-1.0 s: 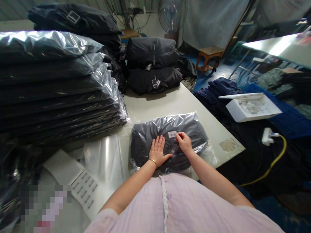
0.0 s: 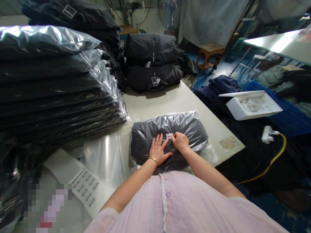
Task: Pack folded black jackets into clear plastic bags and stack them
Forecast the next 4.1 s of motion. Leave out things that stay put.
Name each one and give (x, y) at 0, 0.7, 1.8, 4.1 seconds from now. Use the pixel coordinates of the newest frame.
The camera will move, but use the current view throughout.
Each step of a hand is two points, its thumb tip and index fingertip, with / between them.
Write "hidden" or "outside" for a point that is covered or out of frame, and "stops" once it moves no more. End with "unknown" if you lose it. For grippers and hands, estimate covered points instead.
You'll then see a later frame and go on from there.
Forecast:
left hand: (172, 154)/(169, 138) (158, 146)/(153, 134) (166, 150)/(166, 137) (122, 149)/(124, 146)
right hand: (173, 136)/(174, 138) (178, 139)/(177, 129) (198, 142)/(204, 138) (212, 140)/(213, 136)

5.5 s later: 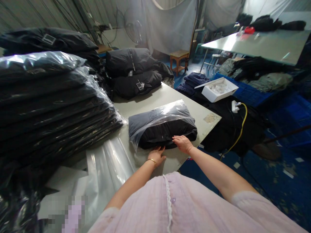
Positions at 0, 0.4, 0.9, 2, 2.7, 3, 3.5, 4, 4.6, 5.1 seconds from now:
left hand: (165, 157)/(165, 147) (165, 165)/(162, 153) (162, 166)/(162, 155) (160, 142)/(162, 143) (164, 144)/(162, 143) (164, 144)/(163, 145) (165, 147)/(166, 143) (171, 154)/(171, 145) (170, 159)/(172, 150) (172, 134)/(173, 129)
right hand: (175, 143)/(171, 142) (172, 146)/(166, 137) (170, 134)/(162, 131) (170, 143)/(165, 134) (196, 139)/(194, 135) (179, 148)/(178, 145) (177, 141)/(172, 137) (174, 136)/(172, 135) (171, 136)/(170, 136) (175, 139)/(171, 136)

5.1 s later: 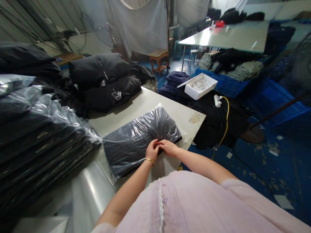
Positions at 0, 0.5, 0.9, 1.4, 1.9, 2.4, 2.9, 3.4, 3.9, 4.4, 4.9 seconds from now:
left hand: (158, 147)/(159, 140) (162, 154)/(165, 147) (165, 155)/(165, 147) (162, 152)/(164, 148) (163, 148)/(163, 148) (162, 148)/(162, 151) (162, 148)/(162, 151) (163, 144)/(162, 151) (164, 145)/(162, 150) (167, 149)/(164, 151) (170, 163)/(166, 151)
right hand: (163, 150)/(158, 148) (170, 153)/(171, 153) (167, 149)/(168, 149) (180, 143)/(174, 141) (177, 143)/(172, 141) (182, 144)/(180, 140) (188, 131)/(187, 134) (188, 130)/(189, 131) (188, 128)/(188, 127) (181, 144)/(181, 144) (183, 147)/(183, 147)

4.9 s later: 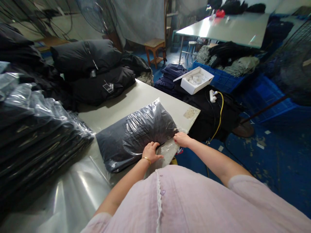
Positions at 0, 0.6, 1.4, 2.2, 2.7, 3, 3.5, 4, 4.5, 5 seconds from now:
black jacket in clear plastic bag: (136, 136) (135, 136) (135, 136) (136, 137) (139, 136) (140, 135) (141, 134) (142, 134) stops
left hand: (163, 158)/(159, 146) (162, 158)/(159, 146) (162, 158)/(160, 146) (158, 151)/(160, 146) (158, 148)/(160, 147) (158, 149)/(159, 147) (158, 149)/(158, 147) (158, 146)/(159, 149) (159, 144)/(159, 146) (160, 144)/(159, 146)
right hand: (176, 143)/(176, 142) (175, 142)/(175, 141) (173, 143)/(173, 142) (184, 161)/(184, 163) (184, 140)/(182, 136) (182, 137)/(181, 138) (188, 131)/(189, 132) (185, 128)/(186, 128) (186, 126)/(187, 127) (184, 127)/(185, 126)

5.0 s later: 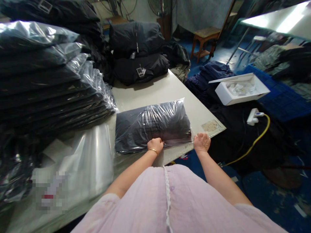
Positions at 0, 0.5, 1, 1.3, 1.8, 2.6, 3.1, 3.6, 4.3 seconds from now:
black jacket in clear plastic bag: (153, 126) (152, 127) (150, 129) (150, 130) (150, 129) (150, 129) (146, 132) (148, 131) (148, 131)
left hand: (163, 142)/(162, 144) (163, 142)/(161, 144) (141, 148)/(148, 149) (139, 164)/(136, 155) (132, 152)/(131, 153) (131, 151)/(131, 153) (110, 162)/(111, 163) (115, 152)/(114, 156) (112, 152)/(110, 157)
right hand: (196, 137)/(197, 136) (176, 149)/(172, 142) (171, 153)/(169, 143) (170, 153)/(169, 144) (170, 153)/(169, 143) (149, 161)/(146, 150) unknown

